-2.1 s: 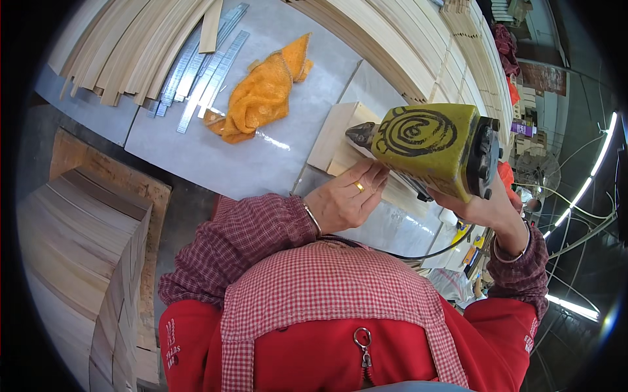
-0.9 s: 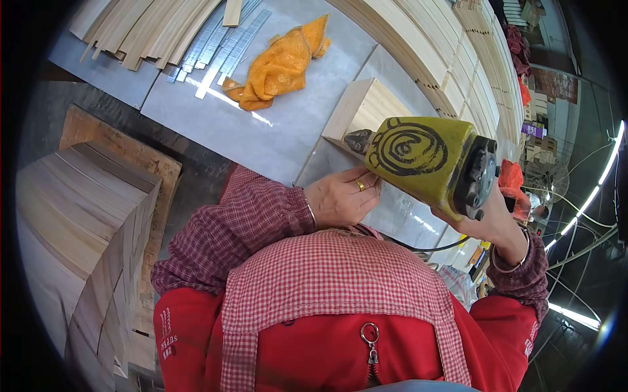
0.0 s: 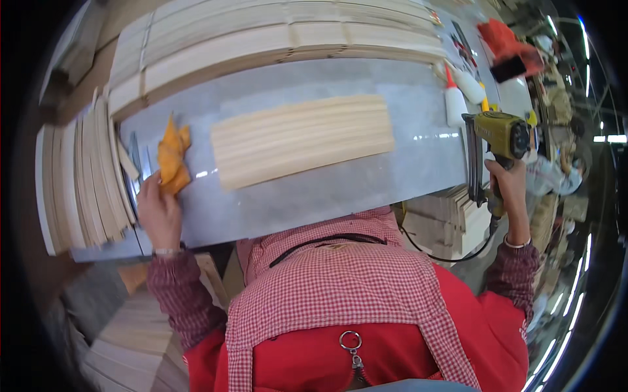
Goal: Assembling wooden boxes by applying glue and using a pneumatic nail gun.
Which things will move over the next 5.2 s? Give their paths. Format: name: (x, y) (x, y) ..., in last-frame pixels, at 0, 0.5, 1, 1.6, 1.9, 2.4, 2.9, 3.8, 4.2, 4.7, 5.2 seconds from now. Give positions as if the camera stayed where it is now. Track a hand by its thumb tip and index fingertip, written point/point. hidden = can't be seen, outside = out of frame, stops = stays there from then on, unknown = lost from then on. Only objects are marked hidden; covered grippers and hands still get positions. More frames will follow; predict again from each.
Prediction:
yellow-green pneumatic nail gun: (498, 147) (488, 139) (483, 133) hidden hidden hidden hidden (480, 144) stops
wooden box with bottom: (302, 140) (309, 147) (317, 116) outside outside (172, 388) (177, 387) hidden hidden hidden hidden
grooved wooden strip that folds into a frame: hidden hidden hidden hidden hidden hidden hidden (295, 46) (293, 25) (267, 25) (321, 91)
left hand: (166, 192)/(159, 177) (308, 184)/(321, 130) (308, 172)/(294, 123) unknown
right hand: (492, 163)/(493, 170) (485, 156)/(497, 148) (471, 139)/(486, 126) (274, 376)/(202, 360) (265, 348)/(210, 347) (289, 241)/(266, 217) (305, 229)/(286, 207) (414, 150)/(403, 141) (412, 73)/(399, 67) (403, 31)/(395, 33) (458, 106)/(452, 100)

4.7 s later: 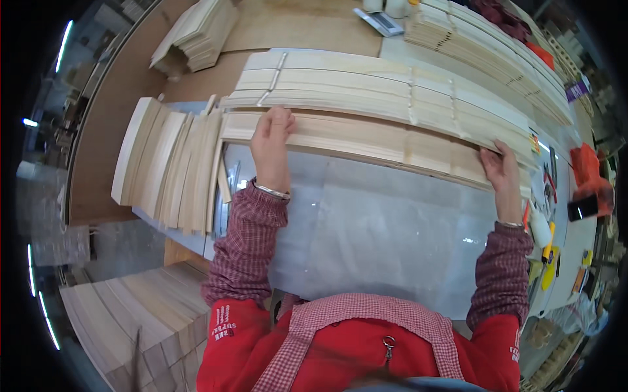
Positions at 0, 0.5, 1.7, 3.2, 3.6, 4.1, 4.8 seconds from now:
grooved wooden strip that folds into a frame: (378, 106) (406, 198) (354, 255) (381, 241) stops
left hand: (280, 111)/(285, 108) (213, 161)/(222, 155) (240, 240)/(243, 237) (311, 270)/(304, 232) (315, 275)/(307, 234) (315, 277)/(311, 234) (317, 276)/(314, 235)
right hand: (496, 144)/(489, 145) (517, 240)/(514, 233) (445, 275)/(456, 253) (397, 279)/(384, 255) stops

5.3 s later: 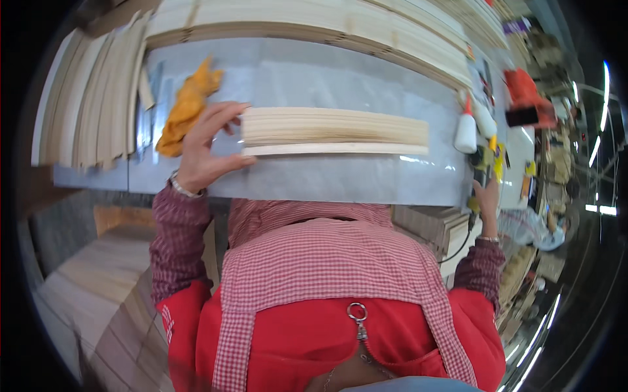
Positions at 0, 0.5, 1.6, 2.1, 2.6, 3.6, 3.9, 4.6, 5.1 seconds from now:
yellow-green pneumatic nail gun: (483, 163) (485, 164) (213, 108) (227, 103) (337, 132) (421, 130) (516, 165) (490, 169) (481, 158)
orange cloth: (188, 108) (188, 108) (188, 108) (188, 108) (188, 108) (188, 108) (188, 108) (188, 108) (193, 94)
grooved wooden strip that folds into a frame: (336, 132) (337, 133) hidden hidden (308, 128) (321, 127) (325, 137) (325, 134) (338, 110)
right hand: (477, 182)/(490, 170) (476, 183)/(483, 176) (371, 162)/(370, 115) (369, 161)/(365, 106) (432, 191)/(412, 143) (446, 190)/(451, 160) (505, 191)/(507, 188) (483, 188)/(492, 179) (471, 170)/(485, 165)

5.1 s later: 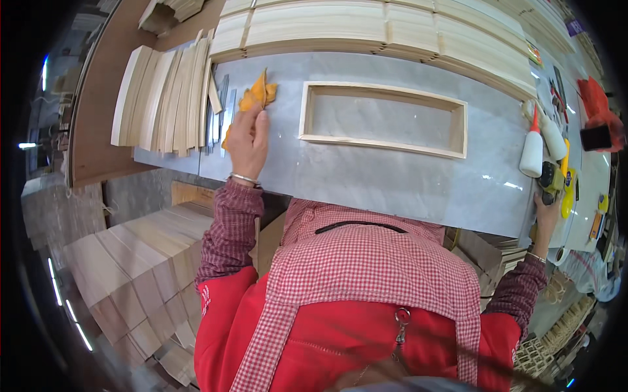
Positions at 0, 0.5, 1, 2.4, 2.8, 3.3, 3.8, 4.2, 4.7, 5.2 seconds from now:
orange cloth: (252, 103) (250, 106) (242, 107) (250, 119) stops
white glue bottle with red nozzle: (532, 151) (531, 148) (524, 145) (395, 113) (397, 102) (395, 99) (397, 77) (401, 60) (447, 77) (503, 110)
left hand: (271, 119)/(266, 106) (245, 125)/(241, 122) (237, 123)/(230, 113) (326, 144)/(311, 125) (325, 145)/(311, 125) (324, 145)/(311, 125) (325, 148)/(312, 129) (323, 147)/(312, 128) (320, 148)/(309, 128) (312, 148)/(303, 130)
right hand: (539, 196)/(555, 191) (522, 160)/(540, 159) (520, 162)/(534, 168) (403, 111)/(414, 84) (403, 98)/(416, 73) (401, 92)/(413, 63) (400, 73)/(413, 47) (404, 51)/(416, 33) (455, 71)/(464, 55) (513, 107)/(522, 95)

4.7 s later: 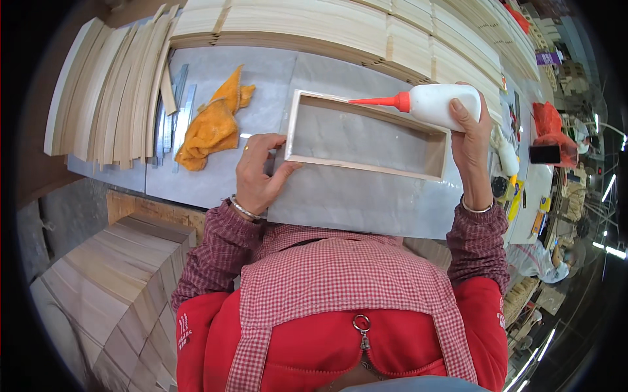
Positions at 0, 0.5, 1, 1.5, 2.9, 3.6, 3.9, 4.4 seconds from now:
grooved wooden strip that folds into a frame: (368, 135) (356, 139) (349, 140) (351, 137) (365, 126) (359, 136) (357, 133) (353, 134)
white glue bottle with red nozzle: (441, 105) (478, 137) (496, 159) (491, 184) (425, 166) (478, 200) (490, 208) (497, 173)
left hand: (296, 163)/(286, 141) (287, 162)/(279, 141) (279, 160)/(271, 141) (280, 158)/(272, 140) (296, 157)/(287, 137) (280, 157)/(272, 138) (271, 153)/(264, 136) (263, 152)/(256, 132)
right hand: (451, 103)/(459, 86) (488, 136)/(495, 125) (504, 159)/(510, 150) (498, 186)/(506, 173) (435, 168)/(451, 140) unknown

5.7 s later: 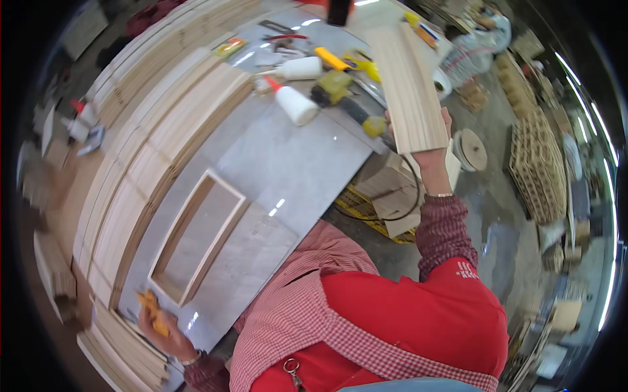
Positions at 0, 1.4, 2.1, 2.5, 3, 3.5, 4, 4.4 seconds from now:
orange cloth: (153, 314) hidden hidden (143, 296) stops
grooved wooden strip that folds into a frame: (198, 236) (208, 219) (217, 207) (223, 203) (213, 240) (214, 236) stops
flat wooden panel: (408, 88) (179, 250) (183, 237) (185, 238) (193, 235) (196, 229) (196, 226) (197, 224)
left hand: (161, 315)/(142, 306) (208, 253)/(179, 215) (218, 244)/(192, 204) (224, 235)/(200, 194) (232, 229)/(213, 189) stops
right hand: (445, 109)/(410, 94) (250, 213)/(240, 204) (257, 212)/(247, 202) (254, 212)/(246, 202) (256, 211)/(247, 202) (256, 210)/(248, 204) (256, 213)/(246, 206) (256, 217)/(245, 206)

